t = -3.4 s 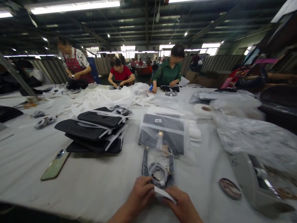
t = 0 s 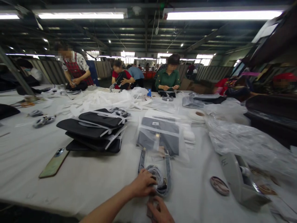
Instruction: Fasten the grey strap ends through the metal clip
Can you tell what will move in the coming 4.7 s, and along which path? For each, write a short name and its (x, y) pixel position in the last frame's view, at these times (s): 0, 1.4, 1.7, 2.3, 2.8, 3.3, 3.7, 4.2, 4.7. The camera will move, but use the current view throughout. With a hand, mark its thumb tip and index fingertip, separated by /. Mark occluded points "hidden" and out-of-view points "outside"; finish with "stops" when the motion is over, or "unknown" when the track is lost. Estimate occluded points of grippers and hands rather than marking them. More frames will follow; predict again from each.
white paper strip: (151, 209) hidden (156, 187) (156, 186) (155, 186) (155, 186) (155, 189) (157, 185) hidden
left hand: (154, 192)/(157, 186) (152, 192)/(156, 185) (155, 191)/(157, 176) (152, 179)/(154, 182) (154, 169)/(156, 169) (154, 177)/(155, 170) (155, 176)/(156, 177) (156, 172)/(155, 174) (156, 172)/(155, 174)

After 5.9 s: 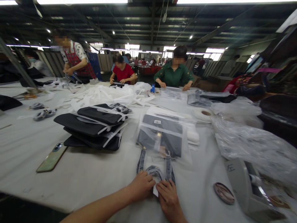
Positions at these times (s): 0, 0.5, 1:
coiled grey strap with metal clips: (155, 177) (157, 171) (160, 168)
white paper strip: (156, 190) (159, 180) (163, 170)
left hand: (152, 192)/(153, 185) (156, 185)/(156, 178) (167, 176)/(164, 178)
right hand: (161, 190)/(155, 187) (164, 180)/(157, 179) (170, 178)/(162, 171)

